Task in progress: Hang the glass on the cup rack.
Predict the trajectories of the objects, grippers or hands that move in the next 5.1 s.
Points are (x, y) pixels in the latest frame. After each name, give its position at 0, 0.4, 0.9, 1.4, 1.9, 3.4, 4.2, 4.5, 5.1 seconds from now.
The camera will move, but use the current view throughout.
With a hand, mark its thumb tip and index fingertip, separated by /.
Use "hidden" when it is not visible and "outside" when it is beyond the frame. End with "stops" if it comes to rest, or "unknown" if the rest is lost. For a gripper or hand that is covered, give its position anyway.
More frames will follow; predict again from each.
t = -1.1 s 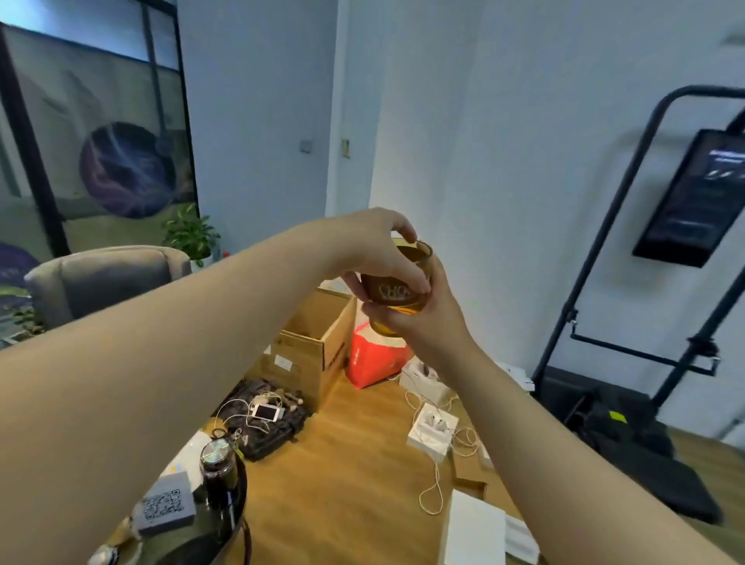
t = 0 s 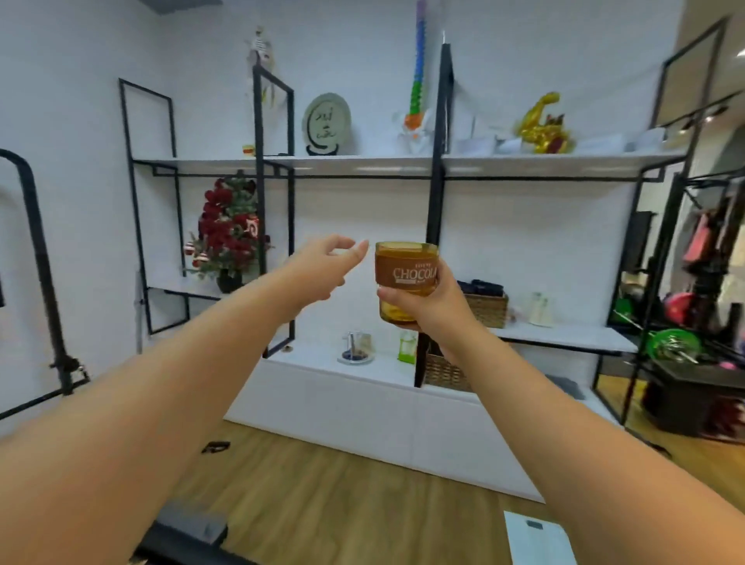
amber glass with brown Chocolat label: (406, 282) (603, 273) (635, 283) (544, 272) (488, 247) (371, 245) (345, 252) (344, 264) (358, 310)
left hand: (369, 239)/(356, 239) (519, 261)/(507, 266) (577, 255)/(566, 256) (504, 258)/(502, 259) (465, 240)/(461, 240) (359, 238)/(357, 237) (349, 246)/(342, 240) (345, 256)/(342, 255) (345, 303)/(347, 307)
right hand: (375, 289)/(406, 257) (574, 276)/(598, 251) (616, 286)/(634, 271) (531, 275)/(543, 265) (480, 249)/(485, 241) (364, 245)/(371, 240) (339, 255)/(347, 248) (344, 266)/(350, 267) (360, 308)/(366, 306)

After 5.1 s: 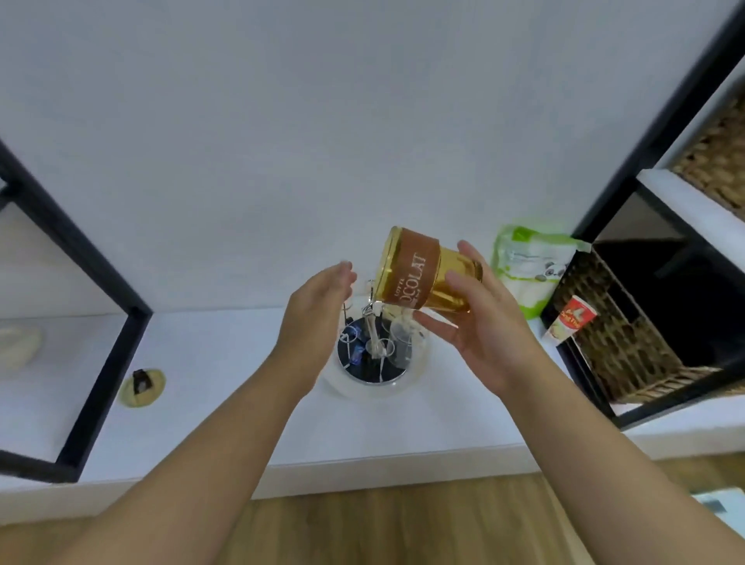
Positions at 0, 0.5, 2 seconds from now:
amber glass with brown Chocolat label: (426, 276) (393, 335) (381, 362)
left hand: (349, 263)/(357, 263) (351, 342)/(352, 327) (346, 347)/(349, 328)
right hand: (444, 278)/(455, 245) (391, 340)/(395, 289) (375, 373)/(368, 327)

